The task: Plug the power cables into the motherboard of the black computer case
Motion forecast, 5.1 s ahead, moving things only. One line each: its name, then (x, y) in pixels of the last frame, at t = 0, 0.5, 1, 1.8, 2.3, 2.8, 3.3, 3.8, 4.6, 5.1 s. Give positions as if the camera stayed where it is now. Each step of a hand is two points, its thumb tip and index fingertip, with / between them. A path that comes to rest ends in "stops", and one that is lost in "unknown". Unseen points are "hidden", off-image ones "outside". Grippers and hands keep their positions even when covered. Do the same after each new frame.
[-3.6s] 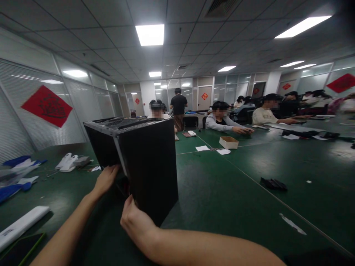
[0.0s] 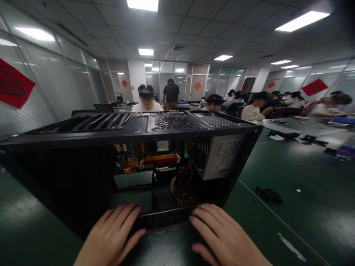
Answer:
black computer case: (136, 174) (134, 175) (141, 177) (136, 173) (144, 191) (134, 202) stops
bundle of multicolored power cables: (182, 188) (182, 188) (182, 188) (182, 188) (182, 188) (170, 185) (178, 191) (165, 200) (164, 204) (161, 202)
left hand: (138, 229)/(139, 211) (141, 221)/(124, 224) (141, 217)/(124, 221) (138, 214)/(126, 218) (141, 227)/(135, 215) (145, 217)/(148, 196) (158, 243)/(166, 179) (160, 227)/(171, 180) (155, 228)/(168, 192) (155, 222)/(166, 188)
right hand: (195, 254)/(189, 228) (182, 215)/(196, 208) (181, 211)/(195, 206) (184, 208)/(194, 206) (170, 196)/(172, 194) (162, 188)/(167, 195) (172, 171)/(172, 171) (162, 176)/(161, 176) (156, 179)/(156, 179) (155, 178)/(155, 179)

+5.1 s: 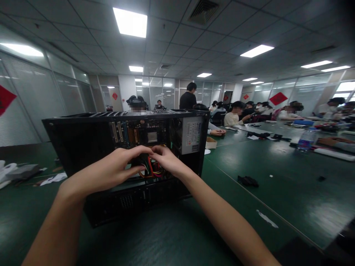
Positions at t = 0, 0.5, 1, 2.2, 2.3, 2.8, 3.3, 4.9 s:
bundle of multicolored power cables: (151, 166) (143, 168) (140, 168) (147, 154) (146, 155) (150, 156) (158, 163) (154, 169)
left hand: (146, 168)/(154, 153) (141, 166)/(146, 151) (142, 174)/(148, 151) (146, 162)/(152, 141) (145, 162)/(150, 140) (146, 163)/(153, 139) (146, 152)/(148, 145) (147, 160)/(151, 159)
right hand: (146, 153)/(147, 155) (144, 168)/(144, 165) (139, 173)/(144, 174) (143, 159)/(143, 161) (142, 158)/(141, 160) (148, 162)/(147, 162) (150, 144)/(151, 150) (166, 161)/(165, 161)

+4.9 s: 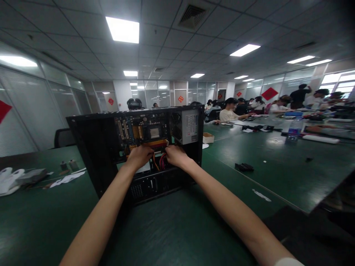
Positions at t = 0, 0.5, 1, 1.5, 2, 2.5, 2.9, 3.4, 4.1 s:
right hand: (168, 155)/(167, 155) (168, 157)/(167, 156) (167, 157)/(167, 156) (167, 157)/(167, 157) (167, 158)/(164, 158) (162, 156)/(160, 156) (160, 154)/(157, 153) stops

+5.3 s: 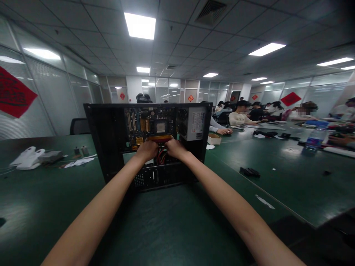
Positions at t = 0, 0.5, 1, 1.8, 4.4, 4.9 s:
bundle of multicolored power cables: (161, 156) (161, 154) (161, 157) (169, 154) hidden hidden
left hand: (157, 149)/(157, 151) (157, 148)/(158, 150) (155, 155)/(152, 163) (150, 157)/(142, 168) unknown

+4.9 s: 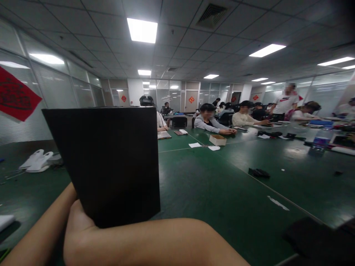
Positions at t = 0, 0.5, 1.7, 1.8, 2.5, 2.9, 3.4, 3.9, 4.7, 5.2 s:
black computer case: hidden (135, 158) (153, 147) (151, 146) (148, 152) (153, 149) stops
bundle of multicolored power cables: hidden hidden (161, 156) (160, 157) (171, 160) (169, 145) (168, 150) (168, 140) (164, 149) (162, 153)

